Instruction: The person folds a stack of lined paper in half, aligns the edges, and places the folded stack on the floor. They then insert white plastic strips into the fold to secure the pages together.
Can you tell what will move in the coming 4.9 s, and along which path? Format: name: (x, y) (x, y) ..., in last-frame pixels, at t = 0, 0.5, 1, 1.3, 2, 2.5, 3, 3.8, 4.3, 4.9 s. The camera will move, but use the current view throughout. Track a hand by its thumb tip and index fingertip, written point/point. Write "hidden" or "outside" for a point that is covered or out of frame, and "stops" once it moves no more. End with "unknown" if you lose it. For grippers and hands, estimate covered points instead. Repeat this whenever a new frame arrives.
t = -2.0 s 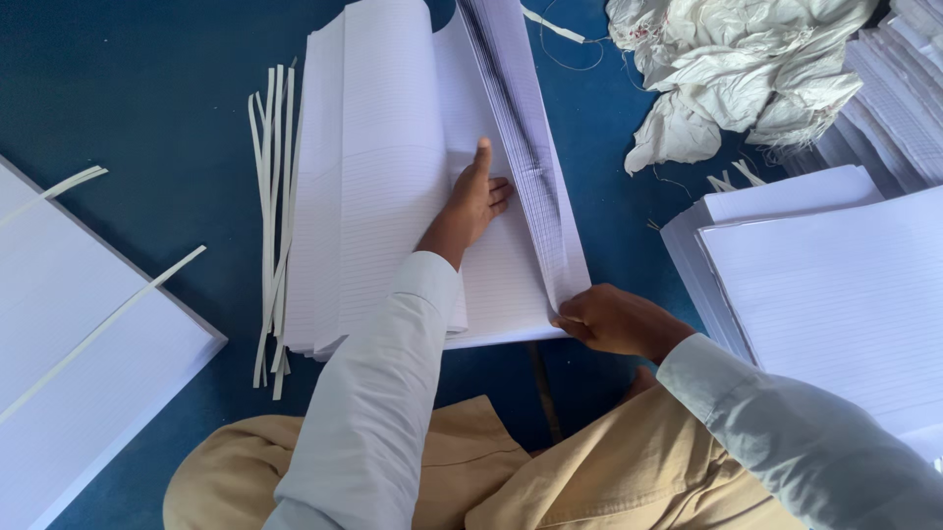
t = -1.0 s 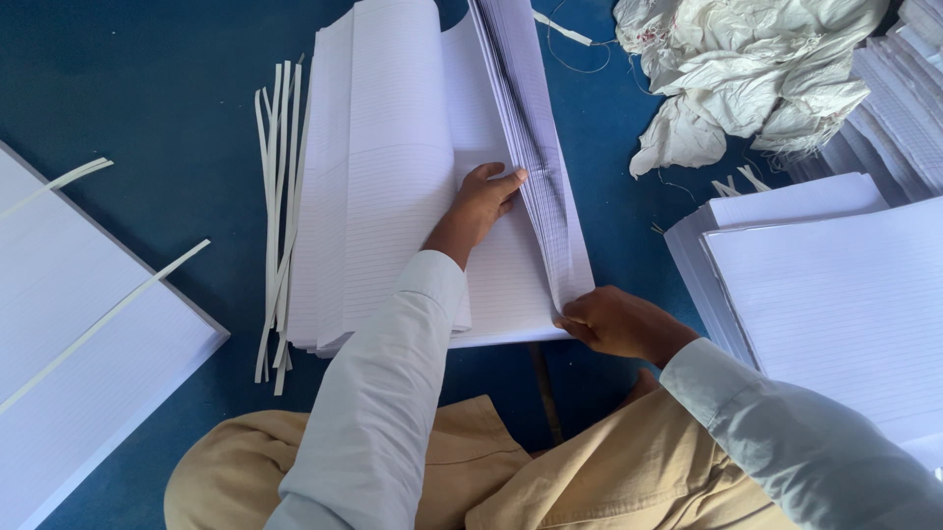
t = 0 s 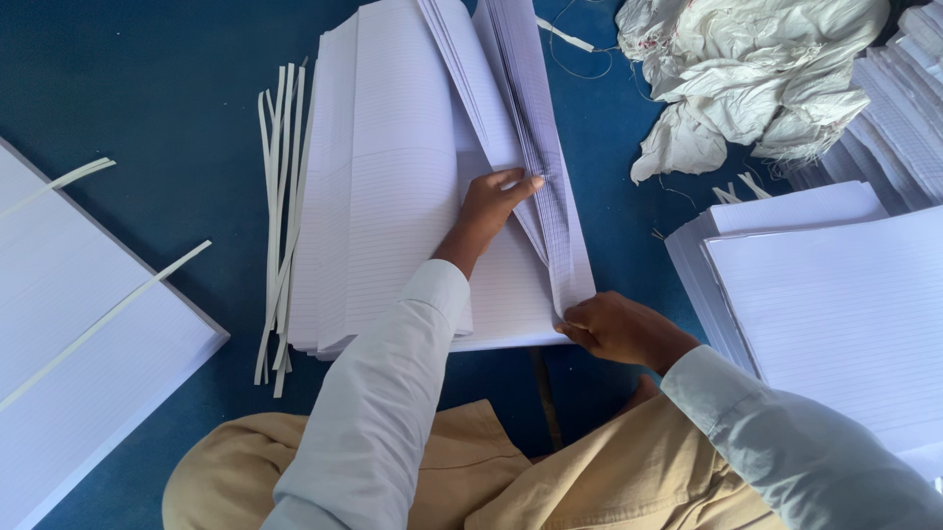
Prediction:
left hand: (542, 182)/(523, 176) (538, 184)/(527, 175) (531, 187)/(521, 176) (529, 188)/(522, 175) (518, 189)/(525, 164) (544, 186)/(523, 172) (536, 189)/(523, 174) (523, 187)/(529, 173) (543, 187)/(527, 173) (541, 189)/(531, 174)

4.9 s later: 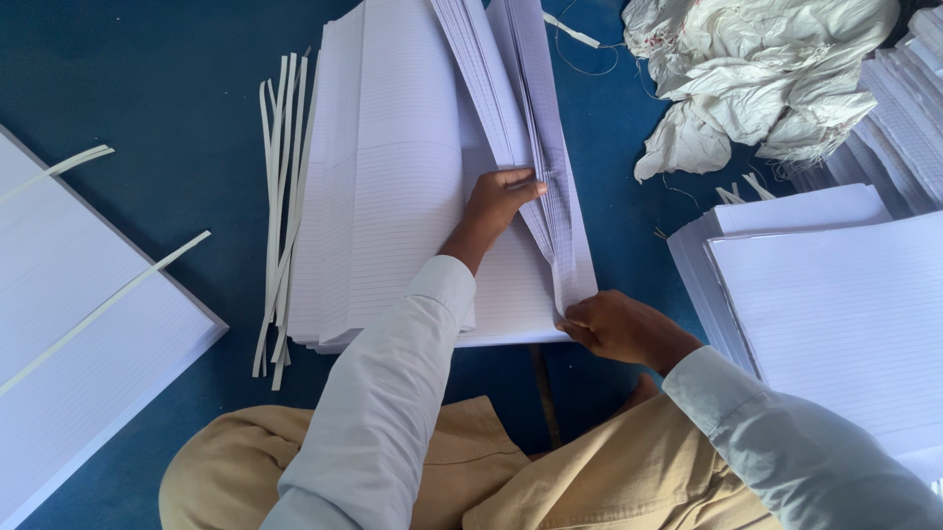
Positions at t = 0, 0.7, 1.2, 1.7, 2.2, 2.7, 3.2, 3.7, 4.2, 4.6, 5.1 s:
left hand: (545, 189)/(536, 173) (532, 193)/(521, 153) (538, 181)/(527, 200) (550, 193)/(534, 173) (546, 193)/(531, 173) (532, 204)/(517, 154) (546, 185)/(538, 176) (551, 194)/(537, 177) (548, 195)/(537, 177) (538, 197)/(530, 141) (555, 187)/(536, 174)

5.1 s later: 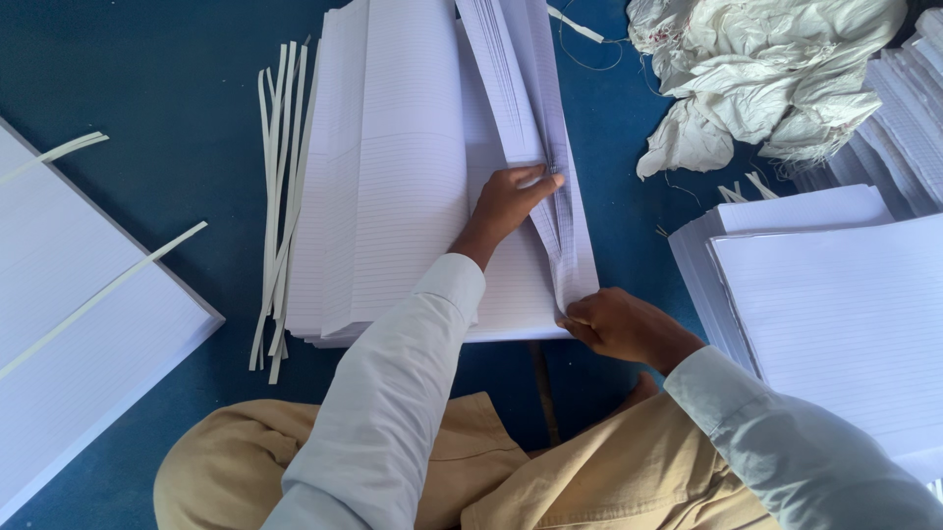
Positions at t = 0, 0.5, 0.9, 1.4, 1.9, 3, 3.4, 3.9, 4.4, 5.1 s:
left hand: (560, 182)/(541, 169) (556, 190)/(542, 169) (553, 191)/(542, 168) (541, 195)/(545, 163) (563, 192)/(542, 167) (549, 194)/(537, 155) (545, 195)/(546, 168) (562, 195)/(545, 170) (558, 196)/(544, 169) (542, 199)/(539, 140)

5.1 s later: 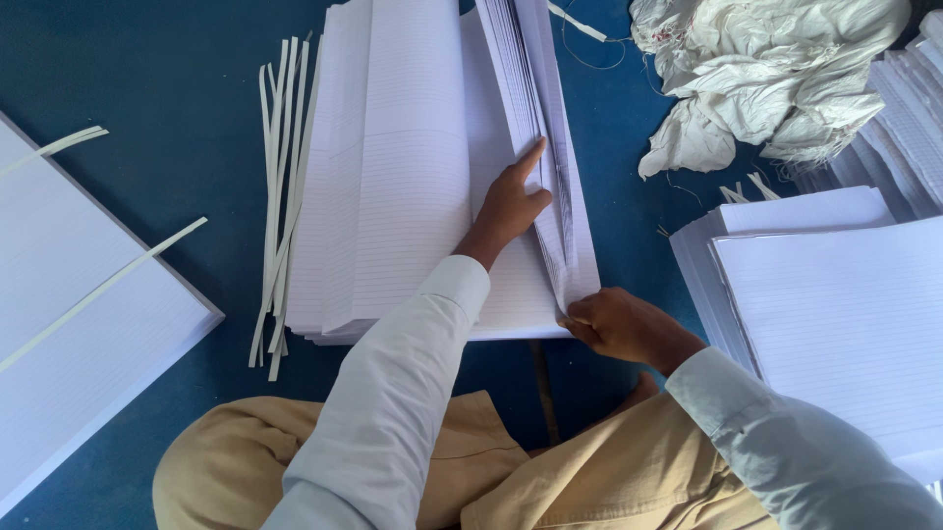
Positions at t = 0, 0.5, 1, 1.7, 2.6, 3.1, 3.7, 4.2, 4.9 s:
left hand: (546, 195)/(543, 135) (557, 186)/(549, 171) (565, 190)/(551, 166) (555, 191)/(548, 166) (554, 186)/(548, 165) (569, 190)/(551, 166) (560, 193)/(548, 167) (557, 190)/(551, 186) (555, 188)/(549, 185)
right hand: (564, 323)/(583, 331) (563, 323)/(581, 329) (564, 322)/(583, 331) (566, 321)/(579, 328) (567, 321)/(582, 328) (566, 321)/(580, 328) (565, 321)/(585, 330) (566, 322)/(586, 330) (565, 283)/(592, 283)

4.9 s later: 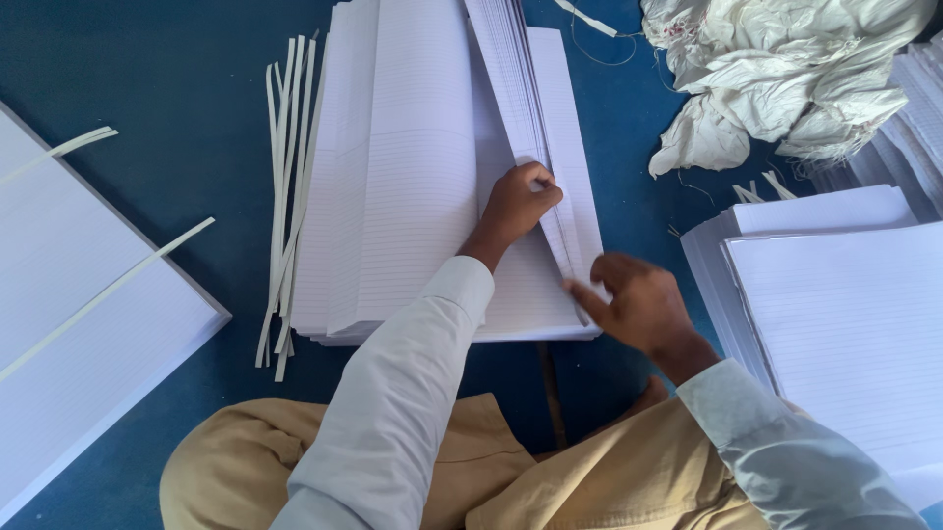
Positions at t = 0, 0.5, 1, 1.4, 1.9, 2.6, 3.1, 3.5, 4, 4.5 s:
stack of lined paper sheets: (457, 156) (458, 159) (459, 162) (464, 166) (466, 168) (465, 174) (466, 173) (468, 171) (474, 175) (477, 177)
left hand: (559, 192)/(553, 189) (571, 191)/(563, 191) (554, 185)/(547, 142) (477, 194)/(415, 132) (459, 207)/(398, 167) (507, 220)/(454, 158) (560, 229)/(523, 140) (605, 266)/(572, 181) (618, 211)/(574, 222) (569, 355)/(579, 280)
right hand: (569, 288)/(597, 288) (548, 276)/(587, 224) (590, 275)/(579, 230) (585, 274)/(583, 230) (585, 277)/(586, 236) (584, 272)/(582, 243) (584, 268)/(578, 245) (587, 265)/(578, 246) (624, 253)/(592, 252) (620, 238)/(596, 251)

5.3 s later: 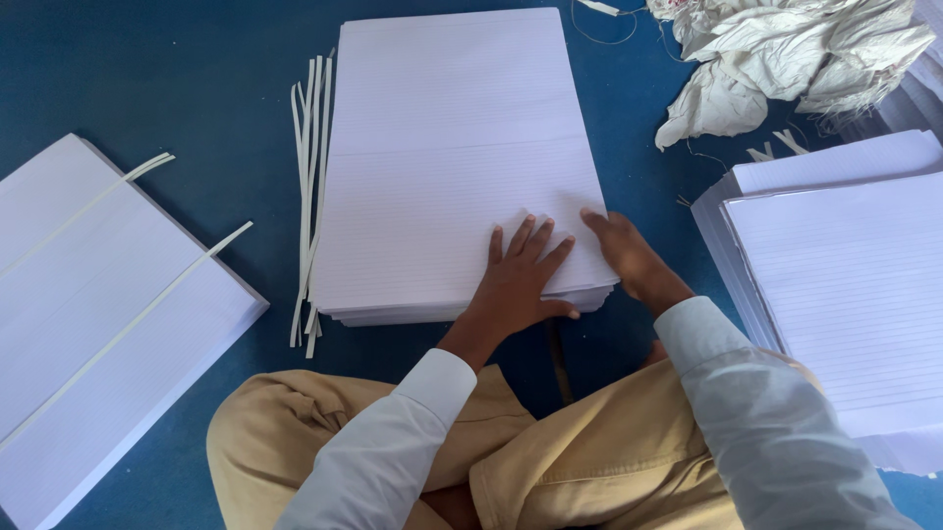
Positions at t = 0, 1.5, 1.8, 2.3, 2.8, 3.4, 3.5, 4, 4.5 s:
left hand: (577, 319)/(569, 242) (574, 300)/(571, 262) (577, 299)/(570, 256) (582, 298)/(568, 256) (585, 296)/(569, 256) (385, 201)/(383, 194) (337, 206)/(333, 198) (325, 230)/(329, 248) (359, 241)/(333, 246)
right hand: (585, 210)/(581, 225) (598, 206)/(589, 224) (601, 199)/(594, 219) (603, 198)/(597, 223) (592, 210)/(588, 225) (581, 234)/(589, 229) (581, 234)/(588, 228) (589, 205)/(589, 223) (590, 206)/(596, 222)

